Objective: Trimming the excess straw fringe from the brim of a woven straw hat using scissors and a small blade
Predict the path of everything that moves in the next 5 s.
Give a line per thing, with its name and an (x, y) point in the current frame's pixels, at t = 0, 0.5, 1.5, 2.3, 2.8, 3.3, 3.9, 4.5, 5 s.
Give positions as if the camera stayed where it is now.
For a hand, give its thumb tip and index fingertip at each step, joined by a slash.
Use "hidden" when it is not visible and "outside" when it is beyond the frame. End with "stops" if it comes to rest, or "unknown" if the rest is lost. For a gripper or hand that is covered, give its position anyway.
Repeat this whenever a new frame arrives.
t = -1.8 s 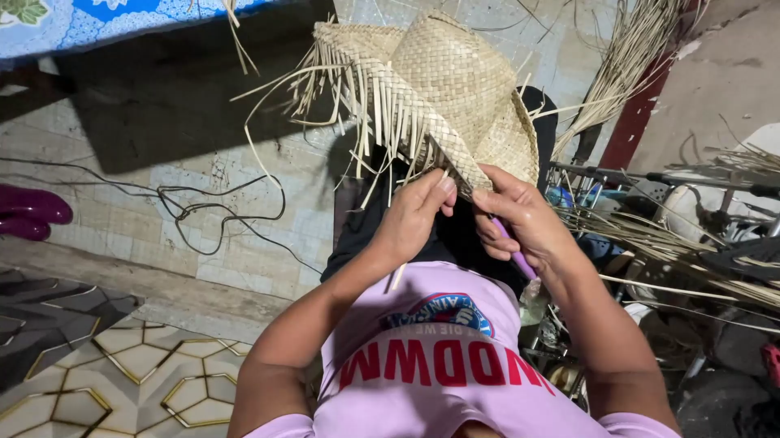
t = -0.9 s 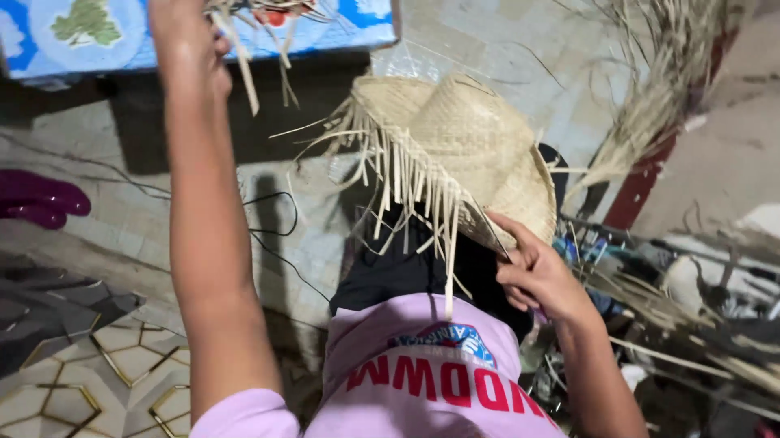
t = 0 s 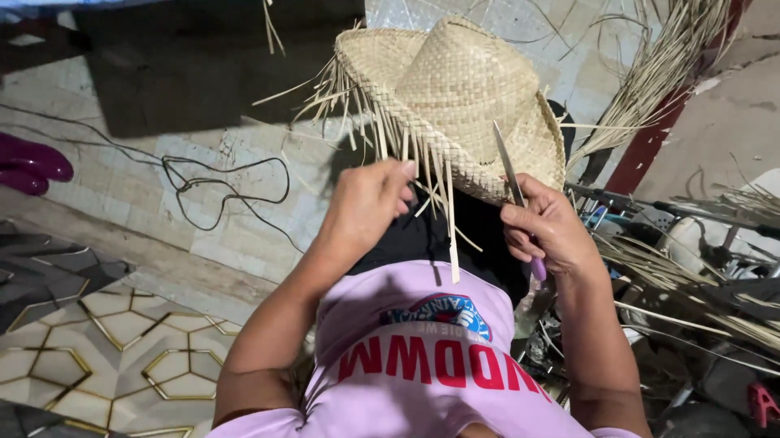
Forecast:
woven straw hat: (456, 107) (469, 104) (472, 103) (468, 102) (470, 97) (470, 100) (470, 100) (463, 97) (464, 114)
small purple-handled knife: (519, 202) (540, 214) (502, 218) (495, 210) (493, 206) (499, 212) (502, 217) (503, 209) (499, 216)
bunch of long straw strips: (451, 219) (459, 228) (464, 235) (458, 232) (453, 234) (454, 234) (454, 234) (277, 72) outside
left hand: (410, 164)/(415, 189) (463, 176)/(462, 195) (463, 193)/(472, 184) (467, 189)/(467, 204) (470, 187)/(474, 197) (475, 188)/(478, 200) (478, 189)/(480, 202) (251, 24)/(274, 44) outside
right hand: (503, 211)/(495, 183) (522, 220)/(515, 208) (487, 208)/(476, 172) (487, 198)/(479, 169) (488, 193)/(482, 160) (495, 196)/(485, 164) (495, 197)/(486, 166) (497, 190)/(489, 167) (492, 199)/(486, 174)

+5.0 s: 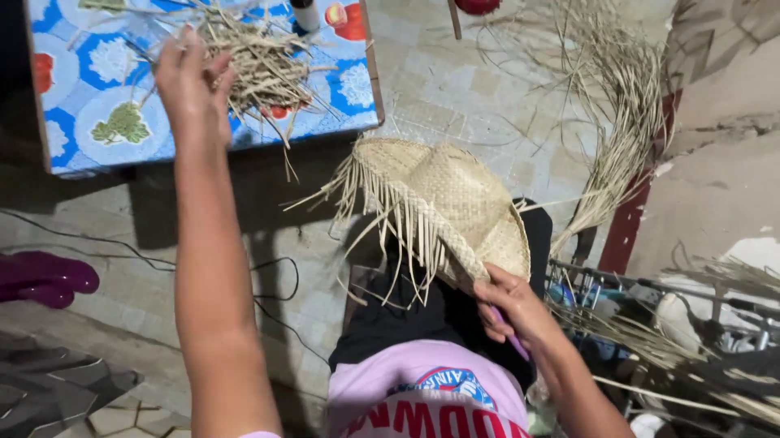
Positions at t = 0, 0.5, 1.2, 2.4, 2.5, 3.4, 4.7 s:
woven straw hat: (446, 209) (439, 208) (440, 208) (441, 205) (441, 205) (429, 209) (437, 204)
small purple-handled knife: (487, 297) (486, 293) (493, 301) (468, 290) (468, 290) (479, 293) (478, 282)
left hand: (193, 41)/(196, 33) (415, 244)/(426, 244) (445, 266)/(441, 277) (437, 275)/(441, 286) (439, 275)/(443, 282) (292, 227)/(287, 224) (434, 266)/(438, 274)
right hand: (478, 282)/(473, 257) (473, 278)/(459, 253) (485, 292)/(469, 266) (463, 284)/(454, 255) (463, 285)/(453, 256) (473, 281)/(461, 256) (469, 267)/(459, 242)

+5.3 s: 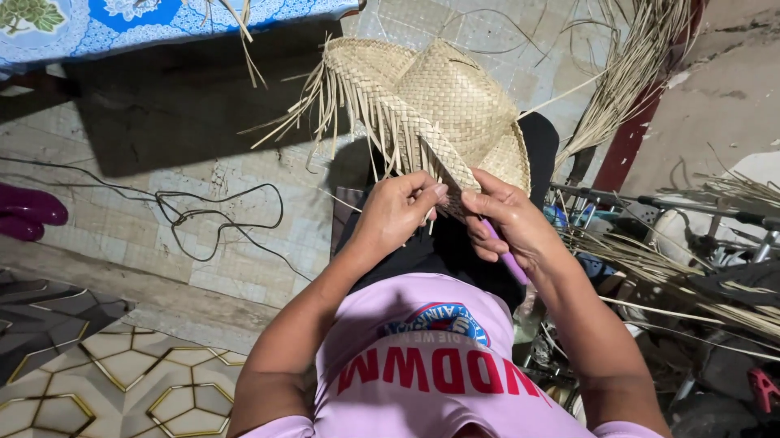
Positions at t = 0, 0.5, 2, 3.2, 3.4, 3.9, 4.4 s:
small purple-handled knife: (477, 209) (467, 206) (516, 207) (484, 210) (484, 211) (482, 208) (495, 208)
few thin straw strips: hidden hidden (458, 202) (447, 228) (447, 230) (445, 229) hidden
left hand: (438, 190)/(443, 200) (433, 190)/(436, 196) (414, 181)/(420, 170) (450, 198)/(447, 212) (449, 199)/(445, 213) (455, 197)/(451, 213) (400, 176)/(408, 176)
right hand: (468, 196)/(457, 164) (461, 191)/(453, 161) (507, 193)/(486, 168) (473, 203)/(461, 173) (473, 204)/(460, 174) (474, 200)/(465, 165) (483, 194)/(472, 162)

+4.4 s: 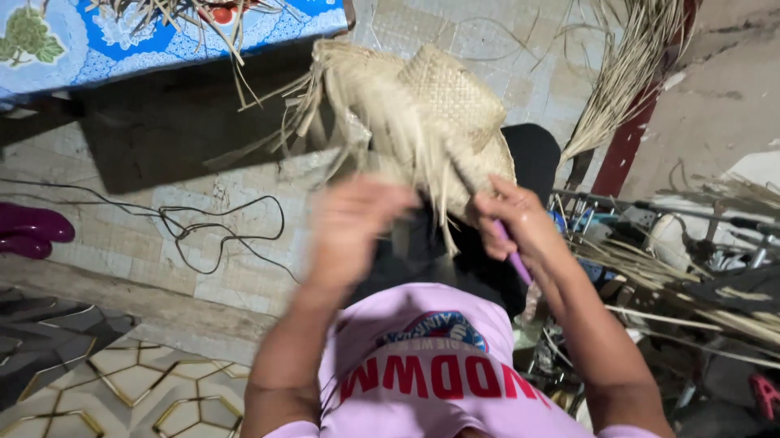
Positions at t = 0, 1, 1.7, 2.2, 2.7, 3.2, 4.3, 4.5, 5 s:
woven straw hat: (427, 122) (436, 114) (430, 119) (427, 129) (437, 120) (434, 116) (436, 118) (436, 117) (442, 116)
small purple-handled knife: (490, 217) (492, 196) (494, 193) (505, 225) (501, 220) (482, 206) (484, 210) (484, 209) (503, 200)
few thin straw strips: hidden hidden hidden (452, 224) (455, 226) (453, 228) (440, 236) (440, 235) (192, 168)
left hand: (394, 187)/(402, 187) (219, 15)/(231, 11) (348, 181)/(348, 165) (437, 195)/(439, 193) (446, 182)/(457, 186) (446, 186)/(454, 192) (455, 194)/(460, 201) (455, 192)/(460, 199) (70, 40)/(104, 56)
right hand: (478, 203)/(467, 172) (483, 198)/(481, 168) (488, 198)/(485, 178) (498, 213)/(484, 175) (495, 219)/(482, 186) (475, 196)/(468, 166) (479, 199)/(472, 168) (476, 197)/(470, 167) (497, 182)/(483, 173)

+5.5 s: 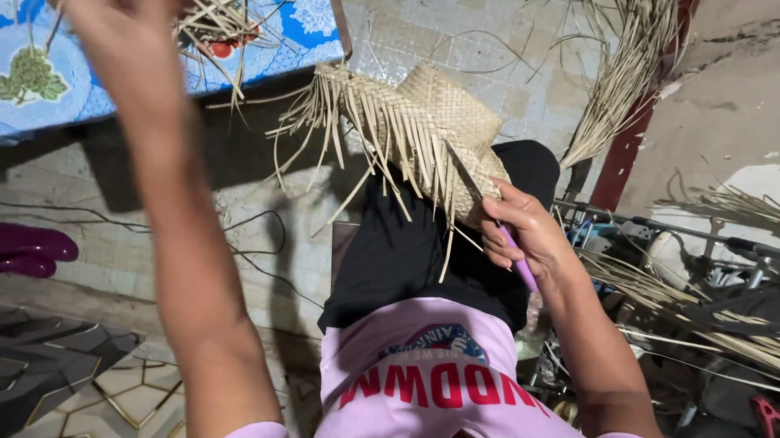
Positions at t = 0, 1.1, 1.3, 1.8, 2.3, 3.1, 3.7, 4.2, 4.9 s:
small purple-handled knife: (492, 217) (474, 239) (472, 238) (473, 230) stops
bunch of long straw strips: (448, 237) (447, 260) (449, 261) (454, 265) (446, 267) (444, 267) (443, 267) (443, 267) (424, 263)
right hand: (488, 200)/(472, 175) (468, 230)/(454, 199) (462, 227)/(449, 197) (462, 220)/(455, 191) (458, 222)/(454, 195) (460, 223)/(457, 193) (460, 225)/(456, 189) stops

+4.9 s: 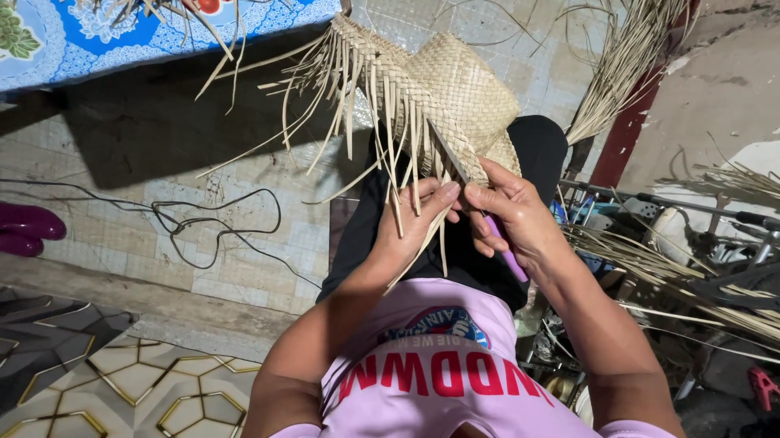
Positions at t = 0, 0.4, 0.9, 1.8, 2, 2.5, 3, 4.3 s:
woven straw hat: (439, 105) (439, 102) (444, 110) (448, 117) (447, 113) (454, 114) (456, 119) (428, 116)
small purple-handled knife: (479, 202) (478, 202) (483, 202) (476, 216) (474, 220) (464, 214) (468, 220) (486, 206)
bunch of long straw strips: (430, 236) (424, 241) (364, 229) hidden hidden hidden hidden hidden
left hand: (458, 185)/(459, 198) (454, 190)/(455, 202) (379, 164)/(394, 173) (384, 140)/(389, 117) (443, 199)/(450, 205) (435, 205)/(427, 209) (437, 196)/(440, 203) (288, 97)/(288, 73)
right hand: (471, 190)/(464, 156) (473, 191)/(467, 157) (477, 187)/(470, 158) (469, 196)/(464, 167) (463, 203)/(457, 170) (457, 206)/(450, 173) (461, 212)/(452, 178) (480, 213)/(464, 182)

